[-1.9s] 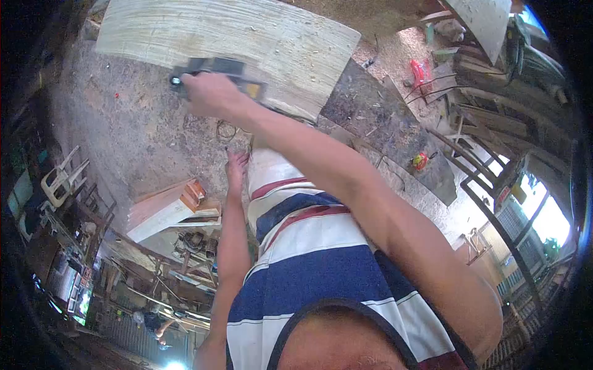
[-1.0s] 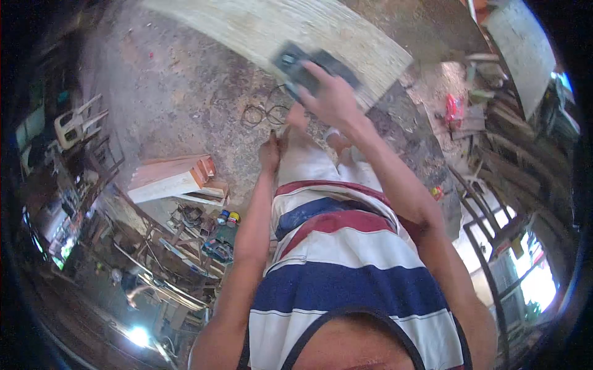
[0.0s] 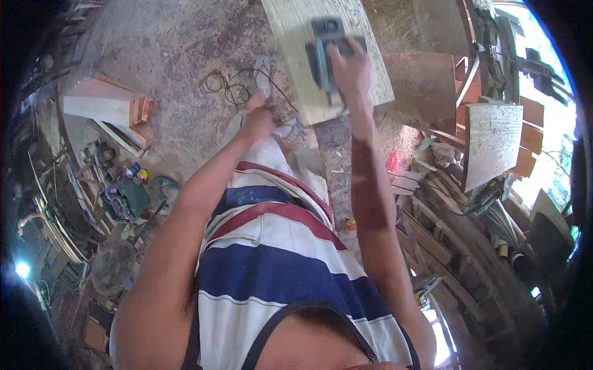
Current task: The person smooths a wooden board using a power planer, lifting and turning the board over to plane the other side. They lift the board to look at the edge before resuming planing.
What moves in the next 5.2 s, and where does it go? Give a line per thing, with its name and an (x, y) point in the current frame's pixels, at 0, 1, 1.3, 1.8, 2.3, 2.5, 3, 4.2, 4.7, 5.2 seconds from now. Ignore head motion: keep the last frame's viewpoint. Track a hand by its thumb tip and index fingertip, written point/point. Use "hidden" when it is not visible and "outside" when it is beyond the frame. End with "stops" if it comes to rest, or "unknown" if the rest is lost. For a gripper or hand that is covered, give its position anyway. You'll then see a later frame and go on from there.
dark electric hand planer: (332, 55) (307, 6) (346, 81) (365, 89) (389, 135) (377, 185) (371, 187) (372, 188) stops
wide pale wooden board: (315, 23) (315, 23) (315, 23) (315, 23) (315, 23) (315, 23) outside hidden hidden (300, 4)
black power cord: (276, 88) (259, 93) (254, 131) (267, 129) (283, 123) (305, 142) (305, 150) (345, 208) (347, 208) (321, 172)
left hand: (281, 123)/(271, 119) (210, 133)/(207, 136) (213, 127)/(211, 127) (219, 119)/(221, 115) (265, 98)/(262, 94) (302, 86)/(304, 97) (229, 74)/(275, 63) unknown
right hand: (333, 50)/(344, 40) outside (350, 82)/(361, 71) (370, 87)/(381, 77) (399, 118)/(406, 115) (381, 169)/(389, 164) (377, 169)/(380, 174) (381, 170)/(383, 176) (379, 170)/(382, 174) (377, 175)/(382, 173)

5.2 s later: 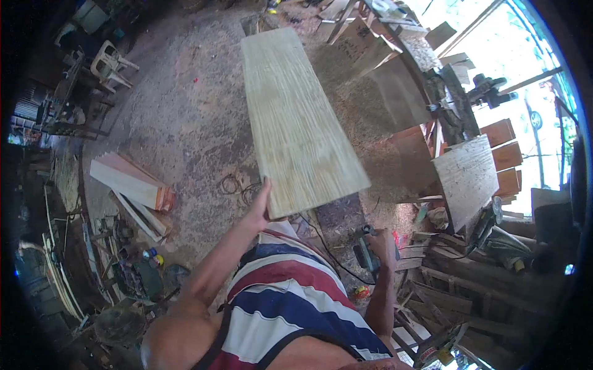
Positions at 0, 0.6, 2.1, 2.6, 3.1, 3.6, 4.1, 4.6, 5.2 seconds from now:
dark electric hand planer: (369, 253) (336, 235) (265, 98) (251, 53) (282, 119) (329, 228) (310, 166) (280, 98) (261, 46)
wide pale wooden board: (295, 120) (313, 143) (300, 129) stops
black power cord: (324, 245) (309, 214) (279, 167) (257, 131) (261, 175) (268, 226) (258, 204) (253, 173) (247, 133)
left hand: (265, 176)/(281, 183) (296, 176)/(306, 186) (266, 191)/(263, 195) (238, 173)/(239, 185) unknown
right hand: (369, 238)/(374, 237) (335, 244)/(344, 230) (262, 87)/(269, 81) (246, 43)/(253, 40) unknown

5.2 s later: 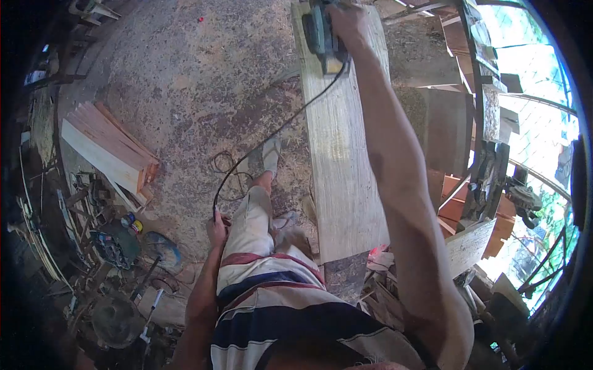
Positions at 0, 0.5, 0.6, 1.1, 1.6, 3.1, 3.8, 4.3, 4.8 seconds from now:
dark electric hand planer: (327, 30) (349, 118) (355, 168) (349, 280) (361, 230) (365, 71) (358, 180) (349, 56) (361, 86)
black power cord: (264, 141) (251, 134) (247, 162) (281, 252) (271, 241) (269, 135) (274, 225) (285, 154) (288, 148)
left hand: (215, 208)/(228, 219) (201, 189)/(203, 197) (204, 192)/(205, 200) (245, 226)/(246, 222) (218, 233)/(224, 234) (205, 174)/(215, 177) (222, 212)/(227, 211) (226, 194)/(232, 199) (212, 176)/(218, 170)
right hand: (327, 8)/(339, 7) (357, 102)/(368, 93) (358, 163)/(367, 148) (343, 288)/(353, 277) (359, 233)/(369, 219) (370, 40)/(374, 38) (352, 183)/(365, 166) (348, 37)/(356, 32) (362, 52)/(369, 44)

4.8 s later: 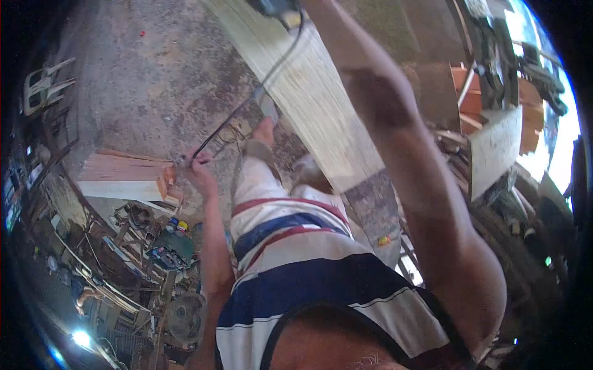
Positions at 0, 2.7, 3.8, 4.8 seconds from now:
dark electric hand planer: (278, 7) hidden (378, 91) (412, 170)
black power cord: (250, 97) hidden (344, 191) (340, 178)

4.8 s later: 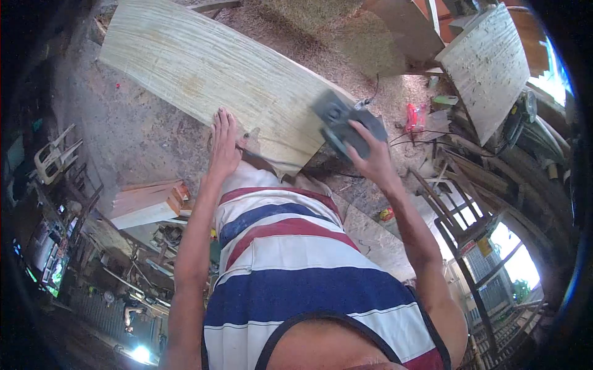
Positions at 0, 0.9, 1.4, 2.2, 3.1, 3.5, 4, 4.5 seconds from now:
dark electric hand planer: (348, 128) (244, 70) (249, 122) (126, 16) (169, 65) (112, 25) (121, 21) (278, 194)
black power cord: (278, 161) (277, 163) (241, 192) (188, 89) (205, 150) (167, 102) (118, 91) (235, 192)
left hand: (239, 140)/(230, 112) (223, 145)/(218, 125) (206, 178)/(208, 177) (168, 149)/(177, 147) (166, 172)/(169, 168) (135, 134)/(140, 130) (134, 139)/(130, 135) (192, 47)/(178, 24)
right hand: (347, 143)/(350, 117) (240, 73)/(242, 52) (253, 131)/(249, 107) (108, 15)/(117, 3) (170, 75)/(170, 52) (105, 32)/(114, 17) (99, 34)/(109, 21) (267, 188)/(288, 178)

